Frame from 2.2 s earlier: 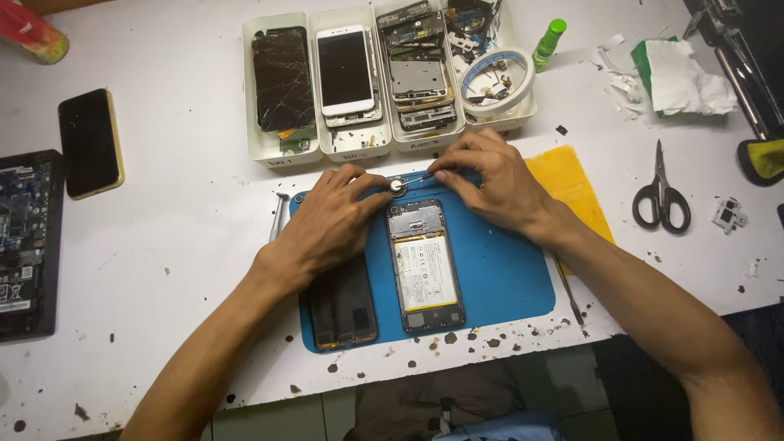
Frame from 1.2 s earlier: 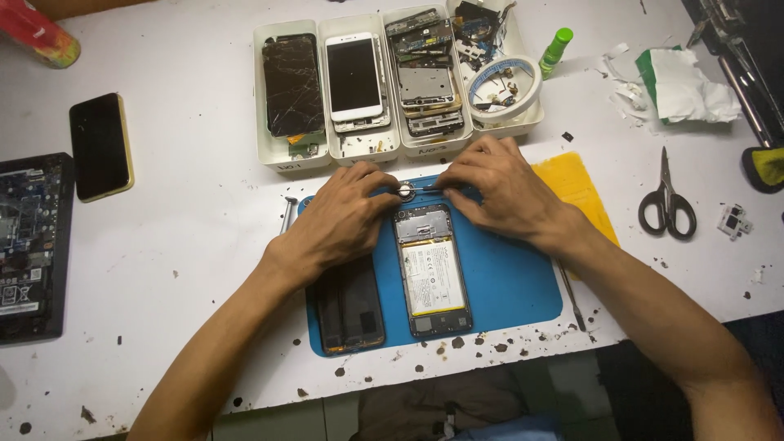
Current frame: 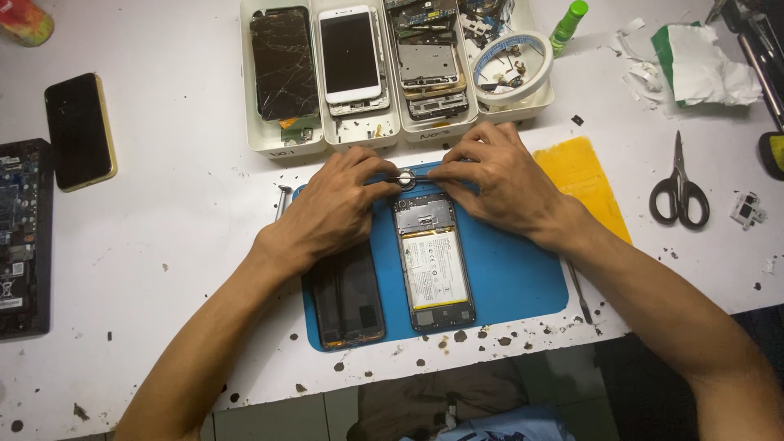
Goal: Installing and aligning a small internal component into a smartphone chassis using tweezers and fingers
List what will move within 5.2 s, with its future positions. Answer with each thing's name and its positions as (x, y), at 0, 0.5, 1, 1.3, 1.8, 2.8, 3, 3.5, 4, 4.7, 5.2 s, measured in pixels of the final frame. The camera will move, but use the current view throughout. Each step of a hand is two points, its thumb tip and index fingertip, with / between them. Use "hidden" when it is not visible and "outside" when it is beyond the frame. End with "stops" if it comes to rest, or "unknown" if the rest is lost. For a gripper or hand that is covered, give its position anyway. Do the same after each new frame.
thin black-handled blade tool: (428, 179) (441, 178) (441, 178) (436, 179) (428, 181) (436, 178) (433, 178) (469, 180) (476, 188) (467, 182) (480, 156)
left hand: (366, 190)/(399, 195) (366, 188)/(398, 194) (366, 189)/(399, 195) (365, 188)/(399, 194) (365, 188)/(399, 193) (365, 188)/(399, 195) (366, 188)/(398, 195) (367, 189)/(395, 199) (367, 192)/(397, 194) (368, 194)/(397, 192) (348, 160)/(317, 196)
right hand: (446, 181)/(437, 177) (462, 182)/(454, 177) (461, 182)/(455, 178) (453, 181)/(446, 178) (444, 178)/(439, 176) (452, 180)/(446, 176) (446, 181)/(440, 177) (466, 172)/(454, 174) (481, 182)/(458, 176) (466, 175)/(450, 162) (466, 161)/(453, 147)

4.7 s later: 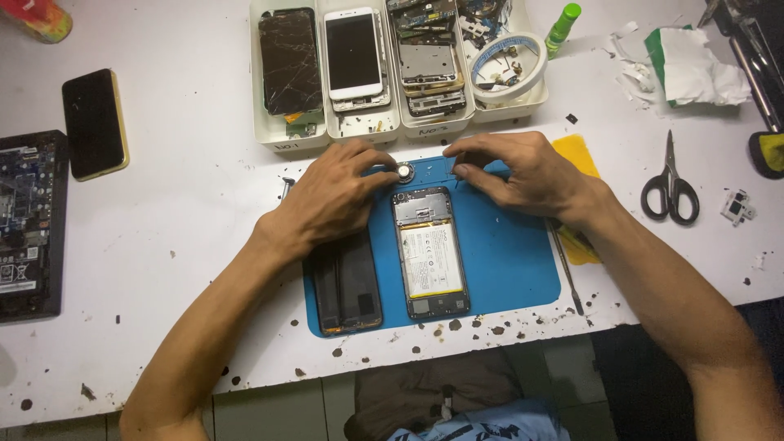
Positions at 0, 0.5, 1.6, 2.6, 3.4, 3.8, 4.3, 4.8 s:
thin black-handled blade tool: (463, 173) (476, 148) (422, 173) hidden hidden hidden hidden hidden
left hand: (369, 185)/(397, 184) (349, 150)/(319, 185) (398, 239)/(409, 223) stops
right hand: (463, 166)/(447, 154) (462, 153)/(450, 140) (418, 161)/(413, 158) (411, 168)/(406, 164) (409, 172)/(401, 163) (413, 173)/(399, 153) (413, 167)/(397, 152) (421, 164)/(401, 150)

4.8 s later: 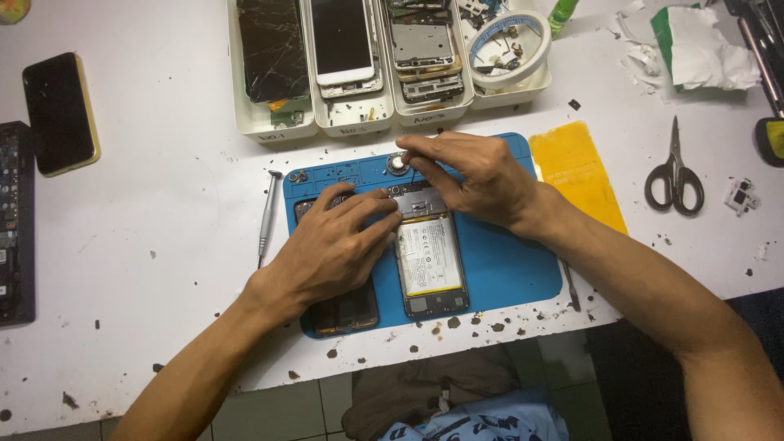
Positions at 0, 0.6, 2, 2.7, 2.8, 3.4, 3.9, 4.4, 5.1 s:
right hand: (418, 157)/(396, 142) (410, 160)/(392, 141) (408, 167)/(396, 158) (420, 163)/(402, 147) (422, 166)/(407, 145) (411, 162)/(396, 156) (408, 162)/(393, 158) (413, 168)/(398, 165) (409, 162)/(389, 158)

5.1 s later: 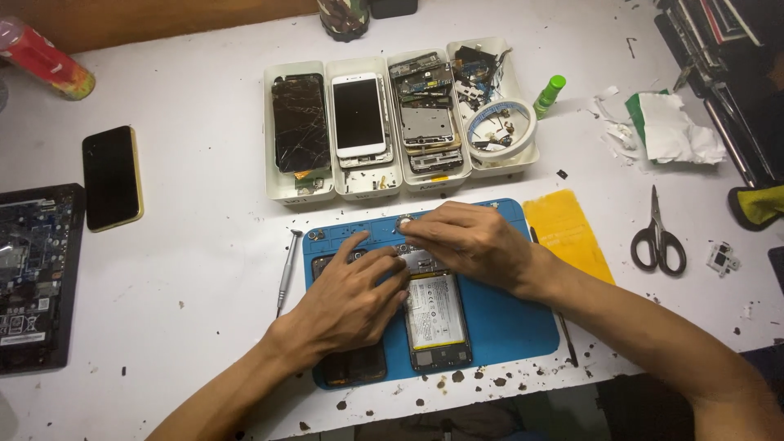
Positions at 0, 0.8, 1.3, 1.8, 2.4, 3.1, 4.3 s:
black tweezers: hidden hidden hidden (340, 317) (340, 313) (378, 251) (384, 253)
left hand: (406, 293)/(407, 284) (401, 293)/(407, 281) (400, 293)/(408, 280) (328, 237)/(341, 224) (351, 313)/(331, 293) (357, 262)/(368, 253) (376, 260)/(386, 248)
right hand: (414, 233)/(396, 230) (422, 239)/(409, 223) (421, 237)/(409, 230) (420, 237)/(408, 231) (422, 236)/(407, 232) (425, 232)/(412, 228) (424, 235)/(416, 231)

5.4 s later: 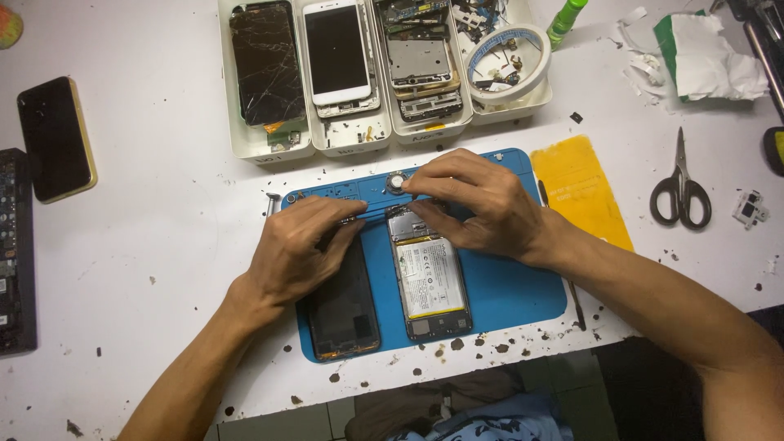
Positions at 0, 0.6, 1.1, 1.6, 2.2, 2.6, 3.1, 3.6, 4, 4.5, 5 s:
black tweezers: (368, 216) (368, 216) (368, 215) (368, 215) (369, 215) (368, 215) (368, 214) (368, 214) (368, 214) (365, 218) (350, 255)
thin black-handled blade tool: (414, 198) (417, 189) (415, 197) (416, 191) hidden hidden hidden hidden (420, 191) (425, 189) (436, 174)
left hand: (360, 220)/(371, 205) (358, 222)/(369, 208) (358, 222)/(369, 208) (360, 222)/(371, 208) (360, 222)/(370, 209) (360, 222)/(371, 209) (359, 222)/(370, 209) (361, 222)/(371, 210) (360, 221)/(370, 208) (355, 219)/(366, 206) (337, 256)/(351, 244)
right hand: (413, 202)/(399, 191) (418, 194)/(402, 176) (415, 202)/(401, 187) (416, 195)/(399, 185) (419, 195)/(404, 193) (420, 195)/(405, 193) (421, 195)/(406, 192) (422, 194)/(408, 191) (424, 191)/(411, 186) (427, 188)/(415, 182) (438, 169)/(428, 156)

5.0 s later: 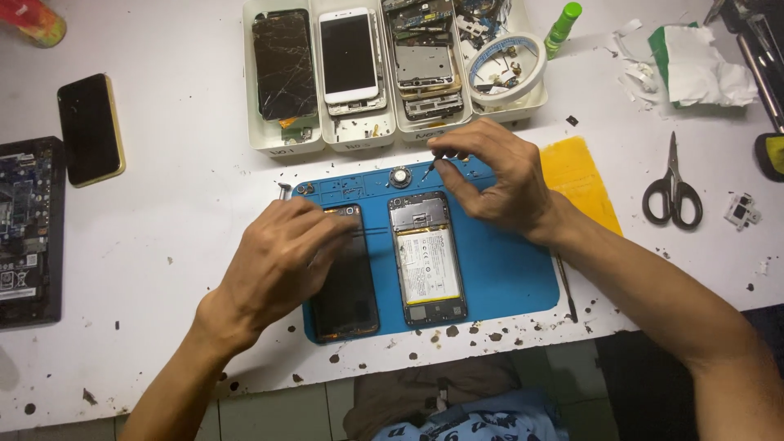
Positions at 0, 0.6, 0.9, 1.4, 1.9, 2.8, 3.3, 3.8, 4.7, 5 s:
black tweezers: (353, 233) (362, 272) (359, 273) (322, 222) (335, 197) (344, 201) (345, 202) (346, 202) (301, 197) (295, 201)
thin black-handled blade tool: (435, 163) (435, 159) (426, 161) (414, 170) (421, 172) (411, 184) (411, 184) (409, 187) (417, 167) (417, 168)
left hand: (341, 239)/(355, 227) (343, 273)/(357, 271) (344, 276)/(354, 271) (309, 230)/(330, 222) (330, 201)/(339, 190) (336, 204)/(346, 197) (337, 205)/(346, 199) (339, 207)/(347, 201) (287, 200)/(295, 194) (286, 201)/(296, 198)
right hand: (436, 159)/(428, 146) (441, 150)/(433, 137) (437, 158)/(428, 146) (422, 167)/(417, 159) (428, 175)/(422, 166) (422, 185)/(416, 178) (422, 187)/(417, 181) (419, 191)/(412, 184) (426, 166)/(423, 161) (427, 164)/(424, 158)

